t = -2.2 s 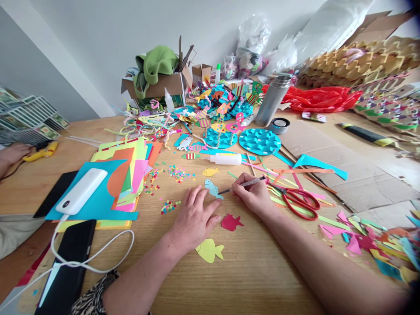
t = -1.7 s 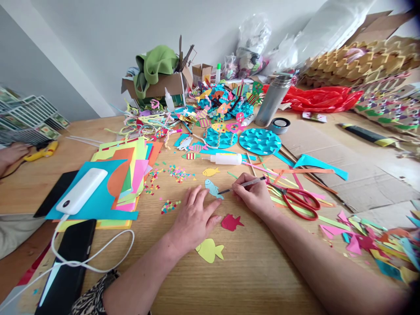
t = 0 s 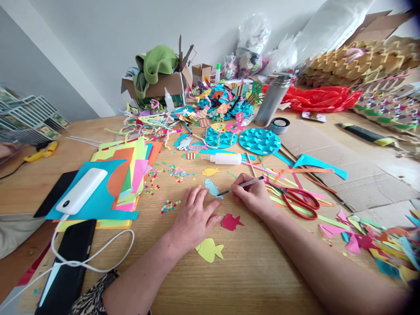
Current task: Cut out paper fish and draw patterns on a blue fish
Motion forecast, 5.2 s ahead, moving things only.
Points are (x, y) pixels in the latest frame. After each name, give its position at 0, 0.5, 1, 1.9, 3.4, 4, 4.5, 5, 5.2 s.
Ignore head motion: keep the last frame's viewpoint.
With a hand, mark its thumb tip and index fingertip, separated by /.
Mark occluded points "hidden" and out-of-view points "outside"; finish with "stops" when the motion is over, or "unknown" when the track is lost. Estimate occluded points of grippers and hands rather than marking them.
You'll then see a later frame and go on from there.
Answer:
light blue paper fish: (212, 188) (212, 188) (212, 188) (213, 188) (212, 188) (213, 189) (217, 197) stops
grey pen with black tip: (240, 186) (240, 187) (242, 185) (244, 184) (244, 184) (244, 180) (231, 187) (233, 189) (229, 189)
right hand: (232, 188)/(235, 191) (232, 189)/(234, 192) (233, 187)/(237, 191) (235, 186)/(239, 189) (233, 185)/(237, 188) (234, 177)/(231, 175) (224, 193)/(214, 183) (230, 193)/(219, 188) (227, 195)/(214, 185)

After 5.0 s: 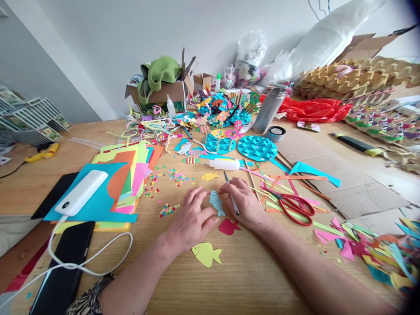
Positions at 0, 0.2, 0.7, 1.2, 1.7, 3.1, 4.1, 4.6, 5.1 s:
grey pen with black tip: (232, 193) (227, 194) (232, 194) (235, 193) (246, 185) (241, 188) (243, 187) stops
left hand: (215, 217)/(217, 214) (219, 221)/(219, 214) (217, 219)/(218, 215) (222, 228)/(226, 220) (213, 215)/(216, 211) (212, 214)/(212, 209) (214, 216)/(215, 211) (214, 216)/(214, 211) (217, 219)/(219, 205)
right hand: (228, 198)/(218, 192) (226, 200)/(213, 189) (230, 196)/(219, 193) (233, 195)/(224, 193) (238, 183)/(231, 176) (230, 186)/(236, 190) (232, 184)/(238, 189) (237, 187)/(241, 192) (236, 187)/(240, 191)

